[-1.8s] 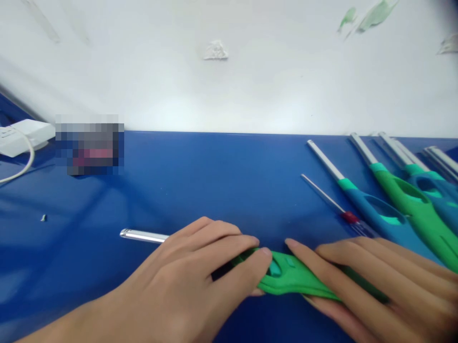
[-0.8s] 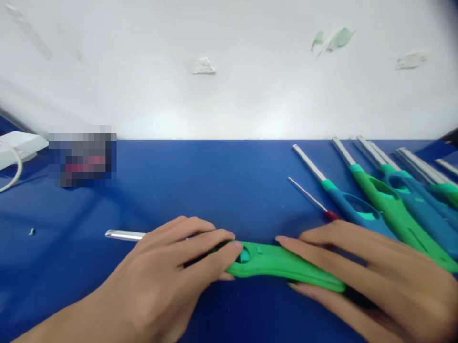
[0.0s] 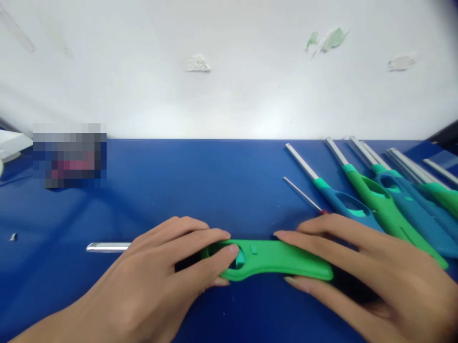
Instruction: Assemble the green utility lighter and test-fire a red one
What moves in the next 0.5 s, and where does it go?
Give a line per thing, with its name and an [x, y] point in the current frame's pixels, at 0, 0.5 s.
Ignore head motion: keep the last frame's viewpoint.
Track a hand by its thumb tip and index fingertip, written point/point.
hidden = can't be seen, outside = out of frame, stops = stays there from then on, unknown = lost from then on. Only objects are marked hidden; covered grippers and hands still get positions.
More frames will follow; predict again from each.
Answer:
left hand: [208, 255]/[238, 257] [223, 267]/[245, 246]

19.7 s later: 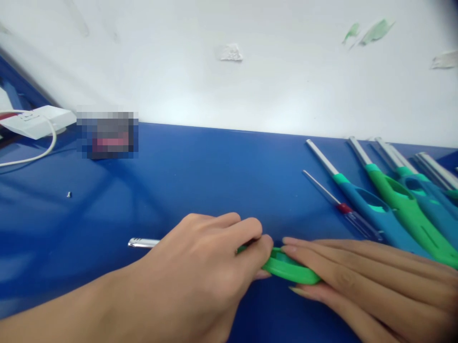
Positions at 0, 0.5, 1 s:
green utility lighter: [276, 262] [278, 254] [274, 250]
left hand: [231, 260]/[256, 270] [245, 241]/[266, 244] [245, 239]/[265, 233]
right hand: [314, 276]/[280, 260] [319, 268]/[300, 239] [337, 265]/[308, 258]

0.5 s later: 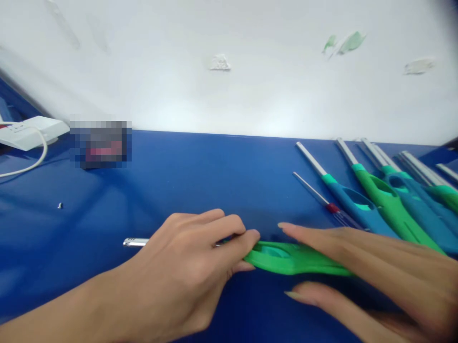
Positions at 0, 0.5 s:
left hand: [236, 245]/[257, 247] [234, 243]/[254, 236]
right hand: [307, 269]/[289, 241] [324, 264]/[296, 259]

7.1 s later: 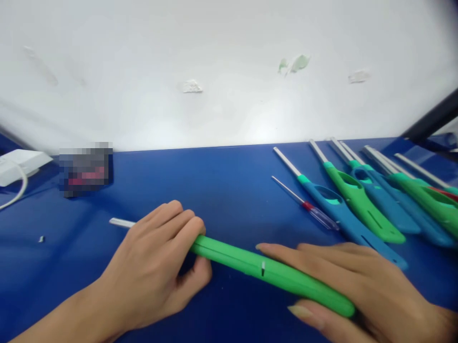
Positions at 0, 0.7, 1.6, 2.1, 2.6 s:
green utility lighter: [233, 257] [229, 247] [226, 248] [228, 247] [225, 251]
left hand: [193, 237]/[199, 254] [205, 257]/[212, 248] [200, 251]/[211, 229] [196, 260]/[212, 222] [211, 272]/[214, 226]
right hand: [295, 306]/[271, 252] [316, 191]/[249, 232] [287, 274]/[264, 245] [302, 264]/[271, 238] [295, 261]/[266, 235]

